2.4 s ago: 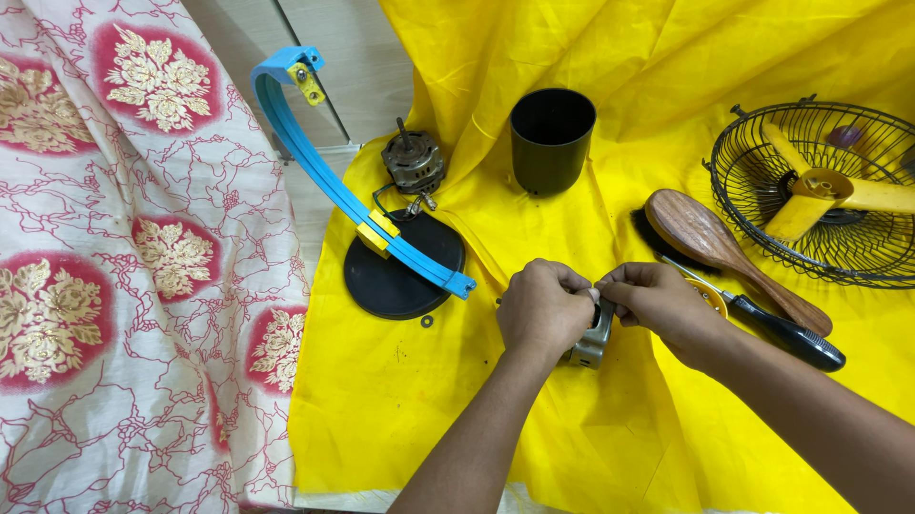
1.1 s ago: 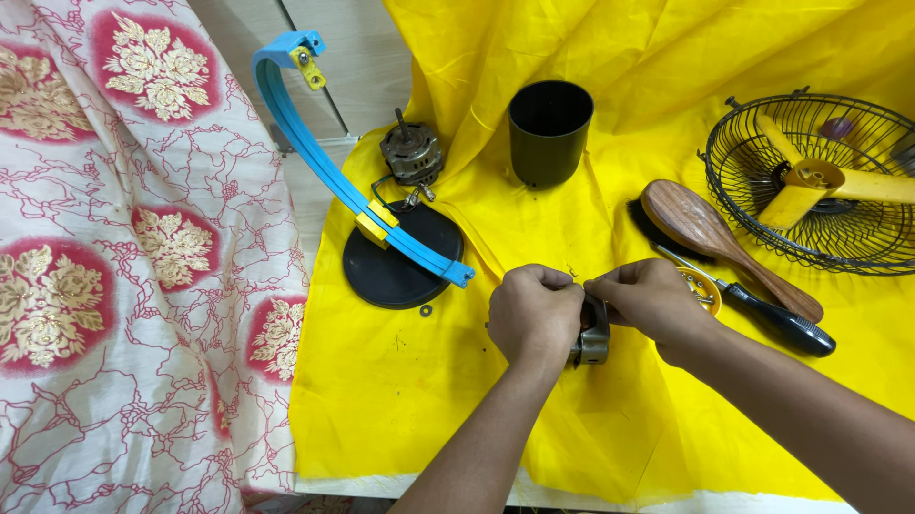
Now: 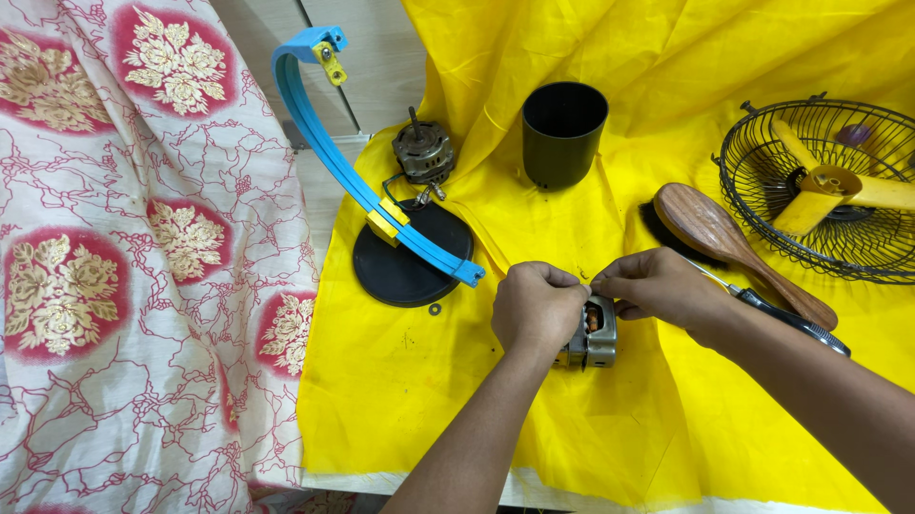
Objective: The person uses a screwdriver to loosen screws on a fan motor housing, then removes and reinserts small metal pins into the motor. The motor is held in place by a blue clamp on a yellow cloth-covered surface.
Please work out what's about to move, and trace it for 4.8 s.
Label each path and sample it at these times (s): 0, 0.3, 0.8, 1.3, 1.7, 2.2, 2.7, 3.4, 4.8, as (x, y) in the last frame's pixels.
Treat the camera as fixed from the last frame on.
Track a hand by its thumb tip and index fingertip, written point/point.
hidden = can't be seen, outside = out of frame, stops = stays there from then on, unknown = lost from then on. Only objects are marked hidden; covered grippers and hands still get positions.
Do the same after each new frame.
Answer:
left hand: (585, 292)/(576, 295) (585, 292)/(576, 295) (583, 291)/(574, 294) (584, 290)/(573, 292) (586, 288)/(572, 292) (588, 290)/(572, 291) (585, 291)/(571, 294) (585, 289)/(571, 290) (620, 359)/(546, 275)
right hand: (598, 284)/(594, 296) (597, 283)/(596, 292) (588, 276)/(592, 283) (593, 260)/(597, 287) (579, 283)/(600, 311) (589, 290)/(596, 306) (593, 292)/(596, 303) (599, 304)/(597, 293) (713, 293)/(710, 279)

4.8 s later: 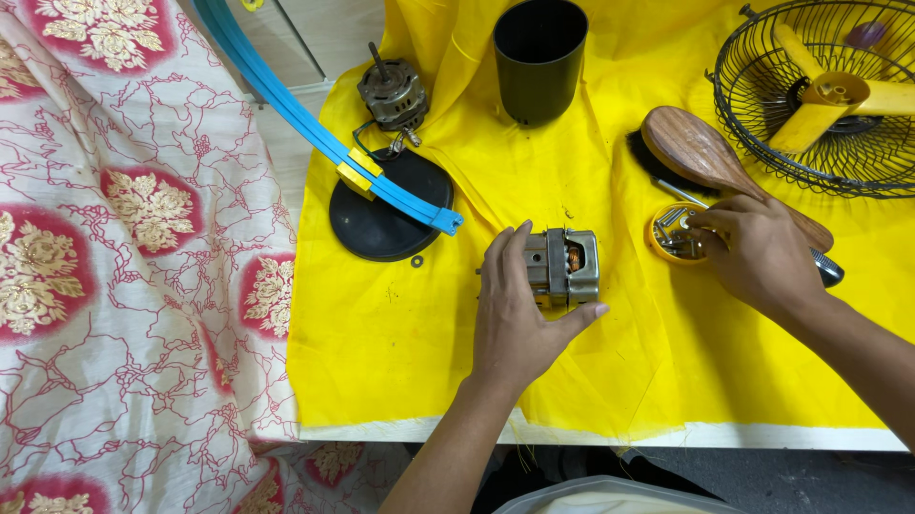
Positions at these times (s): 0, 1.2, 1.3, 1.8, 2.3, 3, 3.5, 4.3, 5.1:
silver fan motor: (559, 267) (587, 296) stops
small metal screw: hidden (600, 249) (596, 251) (594, 247) (592, 250) (610, 234) (610, 231) (598, 241) (603, 247)
left hand: (600, 309)/(522, 227) (598, 250)/(582, 253) (592, 240)/(570, 268) (588, 225)/(569, 266) (590, 223)/(567, 265) (602, 234)/(580, 255) (602, 235)/(588, 235) (590, 225)/(572, 261) (601, 229)/(571, 262)
right hand: (699, 234)/(696, 220) (621, 244)/(608, 246) (610, 255)/(597, 253) (607, 253)/(595, 252) (604, 264)/(592, 259) (623, 242)/(610, 239) (627, 239)/(617, 230) (618, 247)/(606, 245) (621, 251)/(607, 249)

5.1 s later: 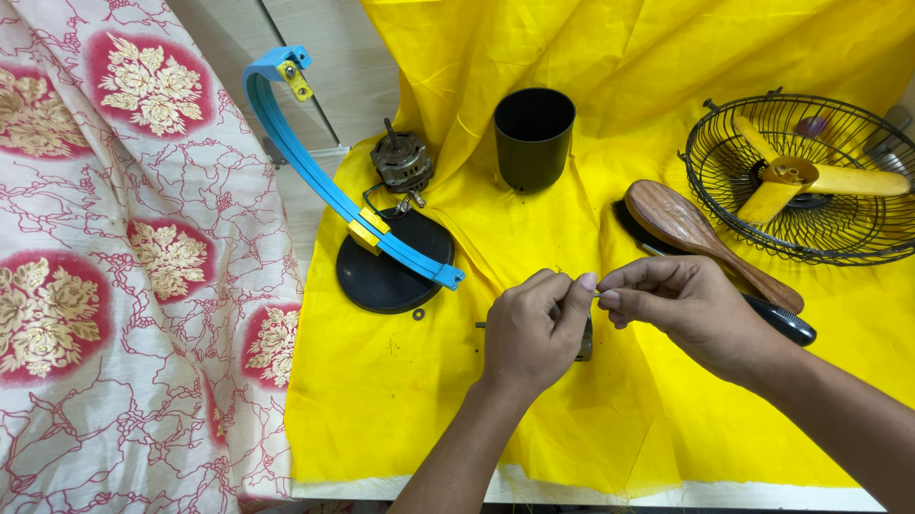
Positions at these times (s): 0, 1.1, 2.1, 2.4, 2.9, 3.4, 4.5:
silver fan motor: (583, 340) (583, 340) (583, 340) (583, 340) (583, 340) (557, 323) (564, 314)
small metal screw: (596, 293) (597, 286) (603, 284) (593, 290) (594, 288) (601, 281) (613, 284)
left hand: (594, 276)/(567, 306) (590, 281)/(575, 290) (594, 280)/(580, 290) (590, 269)/(565, 314) (591, 278)/(569, 313) (579, 366)/(521, 272) (575, 345)/(548, 274)
right hand: (613, 296)/(601, 295) (611, 292)/(595, 291) (615, 290)/(602, 288) (613, 294)/(599, 292) (614, 293)/(601, 289) (629, 282)/(617, 280) (643, 285)/(633, 284)

